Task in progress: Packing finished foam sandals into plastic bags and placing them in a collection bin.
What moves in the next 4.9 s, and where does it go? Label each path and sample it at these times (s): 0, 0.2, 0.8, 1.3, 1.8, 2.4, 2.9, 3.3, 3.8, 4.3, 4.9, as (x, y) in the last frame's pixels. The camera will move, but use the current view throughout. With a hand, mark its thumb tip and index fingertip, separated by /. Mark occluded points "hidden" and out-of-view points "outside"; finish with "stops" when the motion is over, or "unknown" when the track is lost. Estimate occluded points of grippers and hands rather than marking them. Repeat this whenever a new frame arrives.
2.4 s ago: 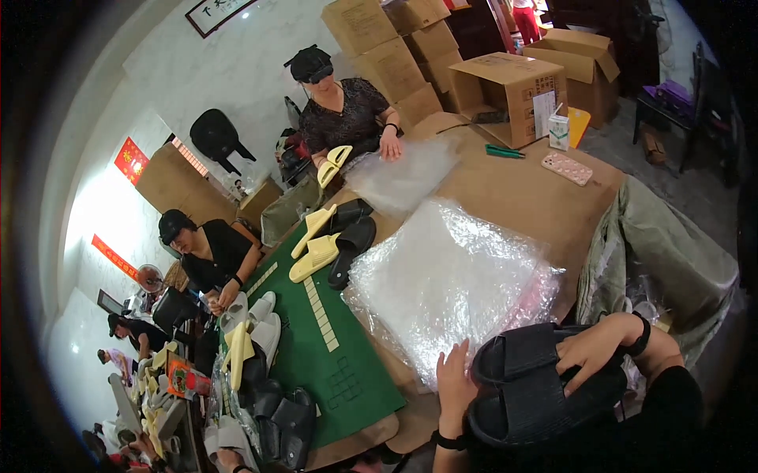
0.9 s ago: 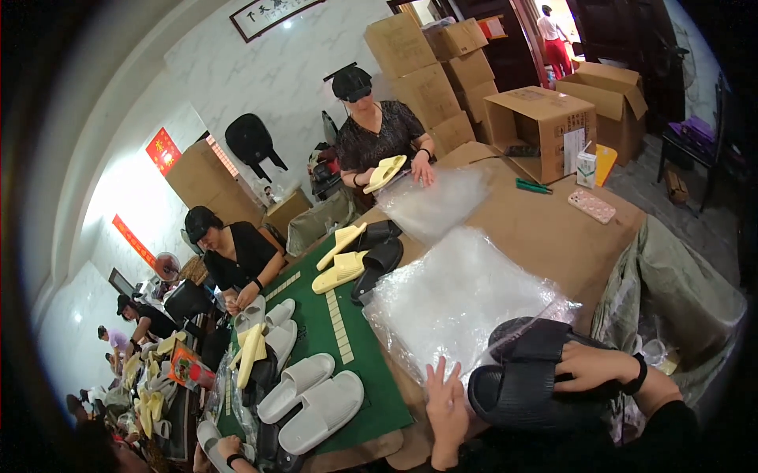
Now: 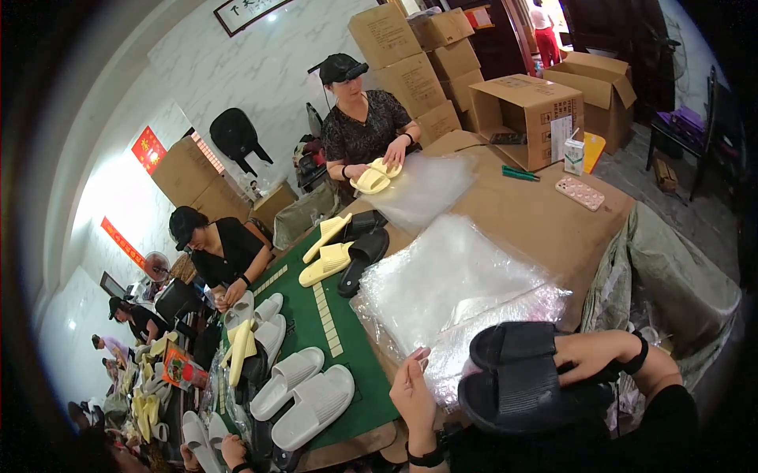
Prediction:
pair of black foam sandals: (527, 376) (526, 402) (516, 382) (518, 351) (510, 324) (482, 310) (464, 320) (464, 324) (462, 309) (459, 306) (461, 316)
left hand: (414, 361)/(422, 352) (436, 363)/(430, 349) (447, 365)/(440, 352) (447, 371)/(445, 353) (483, 377)/(486, 359) (475, 381)/(461, 361) (442, 380)/(452, 365) (445, 381)/(450, 365) (465, 382)/(456, 368) (470, 380)/(465, 368) (489, 386)/(490, 372)
right hand: (555, 387)/(545, 381) (566, 399)/(546, 398) (544, 392)/(539, 384) (533, 375)/(544, 361) (518, 359)/(530, 342) (473, 325)/(483, 309) (495, 387)/(473, 345) (505, 388)/(485, 337) (507, 349)/(504, 336) (486, 380)/(480, 368) (500, 376)/(463, 351)

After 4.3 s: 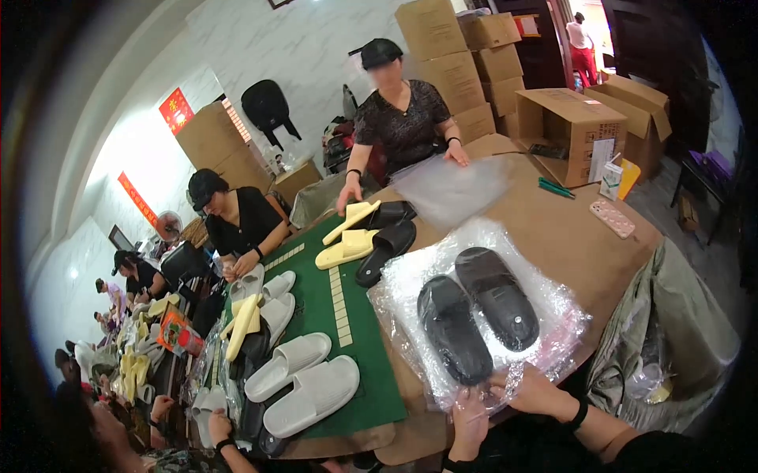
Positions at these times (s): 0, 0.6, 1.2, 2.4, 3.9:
pair of black foam sandals: (476, 313) (481, 324) (556, 233) (567, 244) (567, 244)
clear plastic bag: (478, 317) (481, 324) (567, 240) (569, 250) (569, 250)
pair of light gray foam sandals: (302, 383) (302, 383) (302, 383) (302, 383) (348, 344)
left hand: (476, 390)/(472, 377) (496, 399)/(498, 385) (502, 399)/(488, 378) (357, 397)/(318, 395) (393, 422)/(319, 368)
right hand: (494, 393)/(490, 380) (511, 391)/(480, 360) (590, 258)/(582, 237) (529, 332)/(554, 297) (450, 384)/(432, 367)

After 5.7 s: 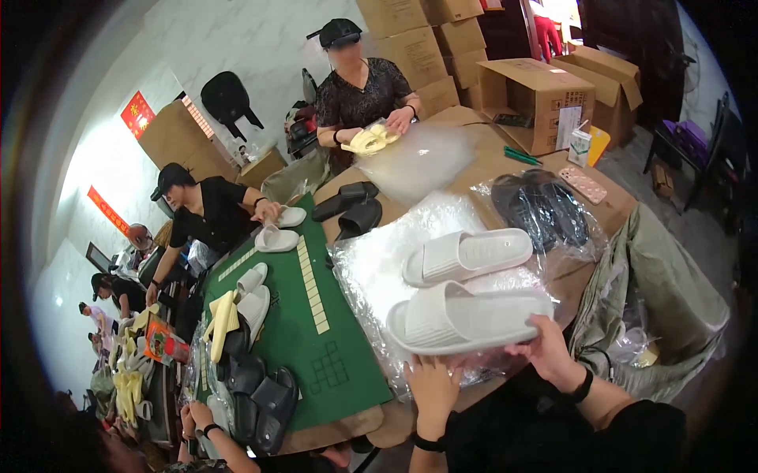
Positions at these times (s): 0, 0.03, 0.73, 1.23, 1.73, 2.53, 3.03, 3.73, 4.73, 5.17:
pair of light gray foam sandals: (469, 290) (468, 287) (467, 282) (457, 358) (487, 379) (503, 330) (468, 282) (433, 292) (434, 276) (430, 279)
clear plastic bag: hidden hidden hidden (424, 277) (436, 278) (441, 299) (449, 288) (437, 289) (439, 284) (439, 290)
left hand: (457, 367)/(433, 345) (459, 367)/(438, 344) (447, 374)/(437, 352) (431, 368)/(427, 357) (419, 344)/(419, 331) (466, 342)/(467, 315) (495, 364)/(514, 338) (448, 349)/(405, 341) (446, 348)/(448, 342) (454, 353)/(458, 350)
right hand: (531, 319)/(518, 310) (528, 317)/(518, 305) (455, 302)/(453, 288) (511, 367)/(487, 348) (533, 381)/(513, 374) (504, 358)/(513, 341) (465, 307)/(472, 291) (452, 338)/(443, 304) (493, 324)/(477, 303) (493, 389)/(479, 368)

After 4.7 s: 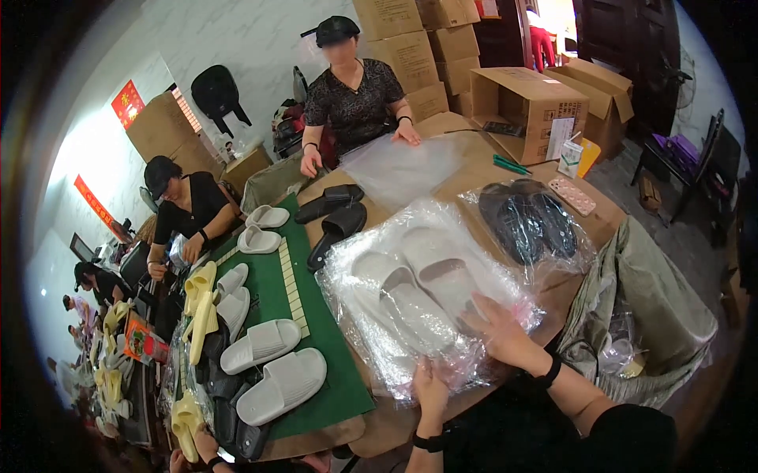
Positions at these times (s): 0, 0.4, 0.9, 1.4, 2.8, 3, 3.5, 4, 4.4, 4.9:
pair of light gray foam sandals: (420, 287) (419, 291) (430, 304) (529, 205) stops
clear plastic bag: (426, 296) (429, 303) (433, 308) (532, 215) stops
pair of light gray foam sandals: (274, 368) (274, 368) (274, 368) (274, 368) (269, 331) (287, 304) (417, 309) stops
left hand: (431, 358)/(433, 353) (439, 364)/(443, 361) (472, 380)/(459, 363) (470, 372)/(463, 353) (281, 349)/(266, 335) (291, 319)/(281, 303) outside outside (495, 406)/(495, 377) (445, 381)/(433, 361)
right hand: (479, 336)/(463, 314) (480, 402)/(467, 381) (492, 327)/(471, 309) (551, 247)/(537, 230) (459, 370)/(449, 354) (456, 371)/(447, 355) (451, 372)/(441, 354) (454, 367)/(445, 356) (462, 365)/(454, 347) (476, 350)/(487, 313)

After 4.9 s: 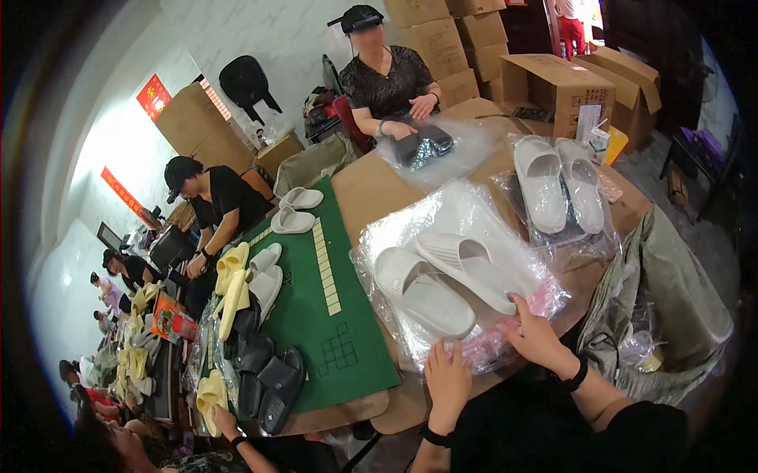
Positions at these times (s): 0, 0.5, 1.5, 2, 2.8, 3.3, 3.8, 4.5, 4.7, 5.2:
pair of light gray foam sandals: (445, 281) (442, 276) (441, 288) (495, 392) (529, 333) (517, 322) (491, 328) (492, 314) (485, 321) (473, 305)
left hand: (468, 361)/(458, 340) (467, 360)/(457, 339) (469, 361)/(461, 346) (456, 354)/(451, 342) (456, 346)/(456, 329) (497, 360)/(506, 344) (468, 352)/(435, 328) (454, 347)/(456, 335) (445, 346)/(453, 334) (447, 345)/(450, 331)
right hand: (500, 330)/(512, 293) (490, 311)/(491, 274) (440, 299)/(434, 272) (563, 396)/(526, 375) (543, 355)/(536, 323) (519, 349)/(517, 318) (500, 351)/(499, 315) (493, 335)/(495, 301) (487, 346)/(486, 307) (469, 337)/(474, 294)

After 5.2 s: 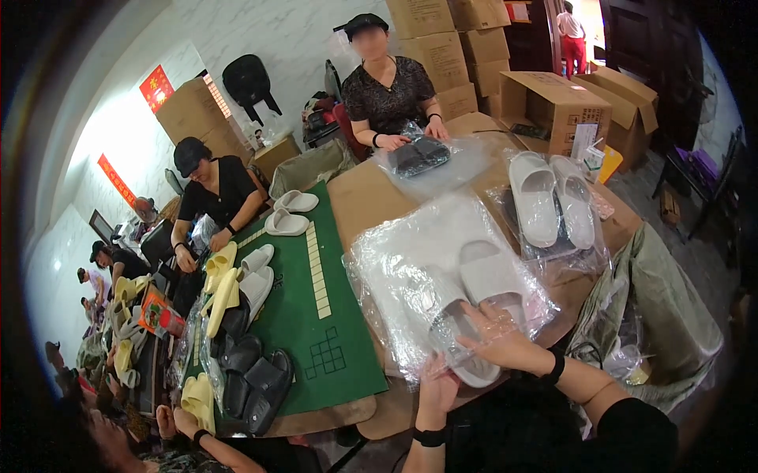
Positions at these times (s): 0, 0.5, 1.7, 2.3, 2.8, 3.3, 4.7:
pair of light gray foam sandals: (467, 312) (455, 297) (439, 284) (436, 273) (433, 276) (432, 283) (528, 200)
clear plastic bag: (452, 291) (448, 293) (446, 289) (448, 287) (447, 288) (438, 295) (534, 206)
left hand: (437, 352)/(441, 339) (452, 355)/(450, 341) (435, 342)/(424, 330) (438, 339)/(437, 330) (440, 340)/(445, 337) (453, 347)/(457, 342) (488, 354)/(486, 344)
right hand: (460, 345)/(467, 303) (459, 316)/(455, 280) (477, 334)/(477, 320) (449, 344)/(442, 334) (470, 342)/(471, 325) (477, 364)/(488, 316) (549, 252)/(535, 237)

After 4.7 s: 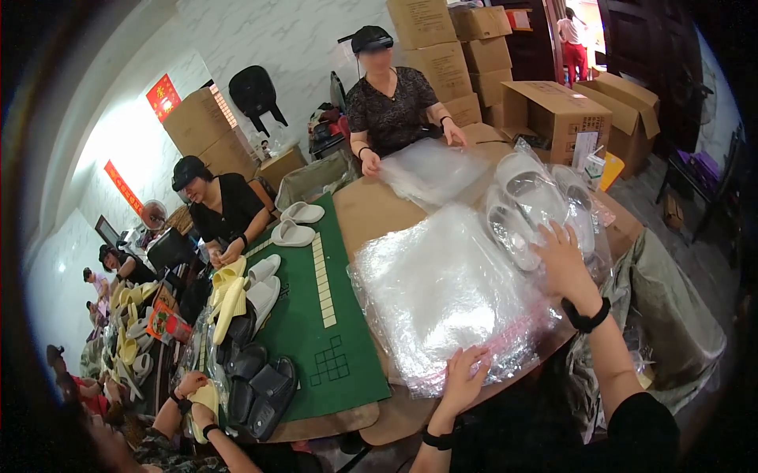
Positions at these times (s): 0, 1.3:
pair of black foam sandals: (262, 391) (262, 370)
left hand: (488, 363)/(486, 353) (271, 368)/(263, 368)
right hand: (548, 262)/(534, 247) (474, 372)/(454, 352)

